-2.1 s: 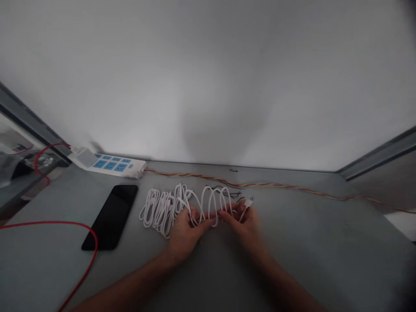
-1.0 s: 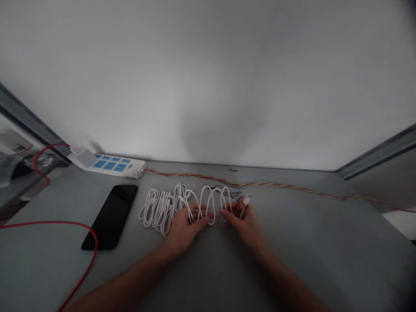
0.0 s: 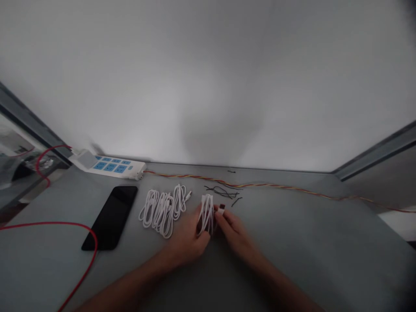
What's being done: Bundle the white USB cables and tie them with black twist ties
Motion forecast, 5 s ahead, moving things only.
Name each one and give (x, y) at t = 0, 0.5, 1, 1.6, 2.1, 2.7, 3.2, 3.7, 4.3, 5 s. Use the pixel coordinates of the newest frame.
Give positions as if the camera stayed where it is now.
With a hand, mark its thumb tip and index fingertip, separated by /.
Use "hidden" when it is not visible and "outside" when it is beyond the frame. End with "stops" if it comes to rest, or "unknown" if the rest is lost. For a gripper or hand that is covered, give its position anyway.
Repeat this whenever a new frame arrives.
white USB cable: (207, 213) (208, 213) (210, 217) (216, 219) (223, 214) (213, 212) (219, 212) stops
black twist tie: (237, 201) (237, 201) (237, 201) (237, 201) (237, 201) (240, 201) (229, 209) (215, 221) (210, 220) hidden
left hand: (207, 230)/(217, 206) (209, 225)/(214, 204) (211, 229)/(207, 205) (212, 228)/(207, 203) (212, 226)/(218, 217) (206, 217)/(214, 221) (212, 218)/(219, 210) (210, 216)/(207, 232) (208, 219)/(216, 211) (208, 225)/(213, 209)
right hand: (214, 213)/(210, 215) (212, 216)/(212, 228) (210, 219)/(206, 221) (211, 222)/(208, 219) (214, 214)/(212, 217) (242, 200)/(241, 203) (221, 214)/(217, 215) (212, 216)/(207, 226) (213, 223)/(208, 232) (210, 218)/(209, 233)

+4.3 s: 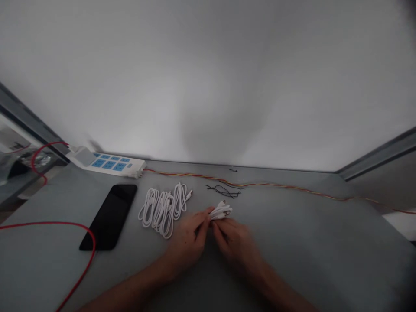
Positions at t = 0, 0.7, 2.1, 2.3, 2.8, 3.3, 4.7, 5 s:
white USB cable: (219, 211) (219, 210) (213, 218) (211, 219) (218, 220) (212, 221) (259, 202) (259, 202)
white USB cable: (181, 198) (181, 198) (181, 198) (181, 198) (181, 198) (181, 198) (206, 213) (210, 214)
black twist tie: (211, 220) hidden (213, 218) (213, 222) (212, 226) (214, 225) (259, 202) (259, 202)
left hand: (209, 219)/(218, 211) (209, 225)/(214, 209) (212, 219)/(216, 213) (215, 223)/(217, 214) (217, 232)/(220, 221) (217, 228)/(215, 218) (206, 224)/(204, 212) (204, 222)/(206, 218)
right hand: (214, 224)/(209, 232) (211, 219)/(210, 234) (217, 223)/(214, 231) (216, 225)/(211, 232) (216, 227)/(211, 235) (216, 226)/(210, 224) (217, 220)/(213, 216) (218, 218)/(218, 216)

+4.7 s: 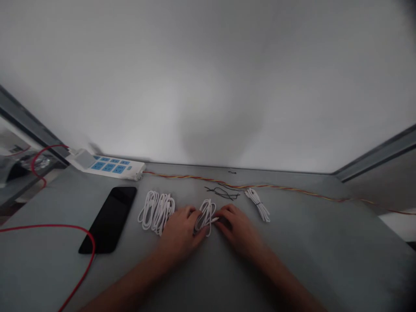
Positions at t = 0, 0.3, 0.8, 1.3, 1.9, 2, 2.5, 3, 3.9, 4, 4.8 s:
white USB cable: (205, 215) (210, 216) (210, 216) (214, 206) (222, 222) (218, 220) (210, 216) (210, 213) (211, 208) stops
left hand: (206, 226)/(203, 214) (204, 224)/(205, 220) (202, 230)/(206, 221) (195, 219)/(199, 217) (195, 212)/(196, 210) (192, 205)/(193, 206) (189, 200)/(189, 198) (191, 208)/(194, 204) (193, 212)/(198, 209) stops
right hand: (216, 222)/(212, 218) (217, 220)/(217, 217) (217, 217)/(219, 215) (236, 200)/(234, 202) (278, 186)/(271, 184) (257, 190)/(253, 192) (240, 201)/(238, 199) (233, 209)/(230, 205) (232, 212)/(227, 209) stops

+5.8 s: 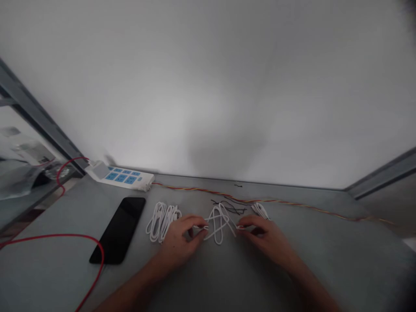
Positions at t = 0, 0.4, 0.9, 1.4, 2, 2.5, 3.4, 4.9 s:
white USB cable: (219, 222) (219, 222) (220, 222) (219, 229) (217, 227) (218, 234) (219, 228) (216, 222)
left hand: (204, 230)/(208, 227) (204, 230)/(208, 227) (204, 227)/(206, 223) (200, 220)/(202, 216) (199, 226)/(198, 228) (202, 240)/(200, 234) (217, 236)/(213, 226) (216, 229)/(210, 225)
right hand: (240, 228)/(236, 228) (240, 229)/(236, 228) (239, 228)/(235, 226) (243, 215)/(241, 223) (242, 218)/(244, 229) (229, 242)/(235, 236) (222, 231)/(235, 233) (224, 227)/(232, 226)

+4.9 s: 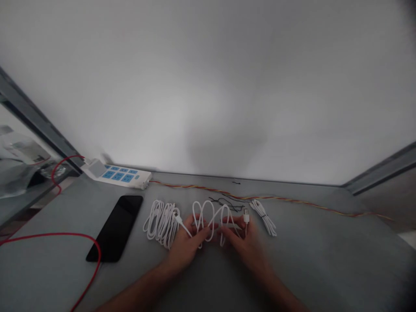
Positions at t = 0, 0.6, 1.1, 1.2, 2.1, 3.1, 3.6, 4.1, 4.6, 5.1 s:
white USB cable: (213, 219) (213, 217) (214, 220) (214, 219) (217, 217) (215, 216) (217, 216) (216, 215) (212, 223) (206, 224)
left hand: (213, 227)/(208, 223) (212, 223)/(211, 220) (216, 228)/(215, 226) (217, 229)/(216, 226) (218, 235)/(209, 231) (213, 225)/(210, 220) (212, 222)/(211, 218) (208, 219)/(208, 213) (215, 225)/(222, 219) (221, 236)/(218, 225)
right hand: (221, 225)/(229, 223) (225, 224)/(239, 221) (220, 226)/(236, 228) (220, 226)/(236, 228) (225, 225)/(240, 225) (222, 224)/(238, 225) (226, 222)/(242, 223) (227, 222)/(240, 222) (224, 223)/(216, 221) (218, 243)/(209, 225)

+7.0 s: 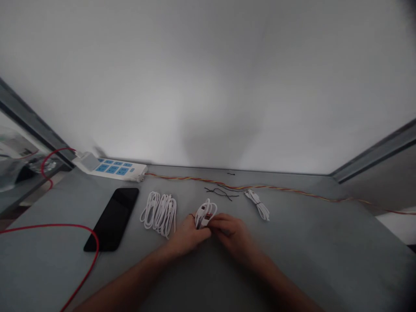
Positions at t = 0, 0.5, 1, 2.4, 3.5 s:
white USB cable: (205, 214) (210, 218) (216, 214) (218, 213) (214, 212)
black twist tie: (207, 218) (203, 229) hidden hidden hidden
left hand: (209, 231)/(211, 230) (210, 233)/(221, 227) (215, 225)/(223, 215) (210, 229)/(215, 213) (200, 227)/(206, 210)
right hand: (214, 228)/(200, 227) (203, 231)/(204, 226) (211, 218)/(211, 222) (209, 222)/(217, 234) (210, 225)/(204, 224)

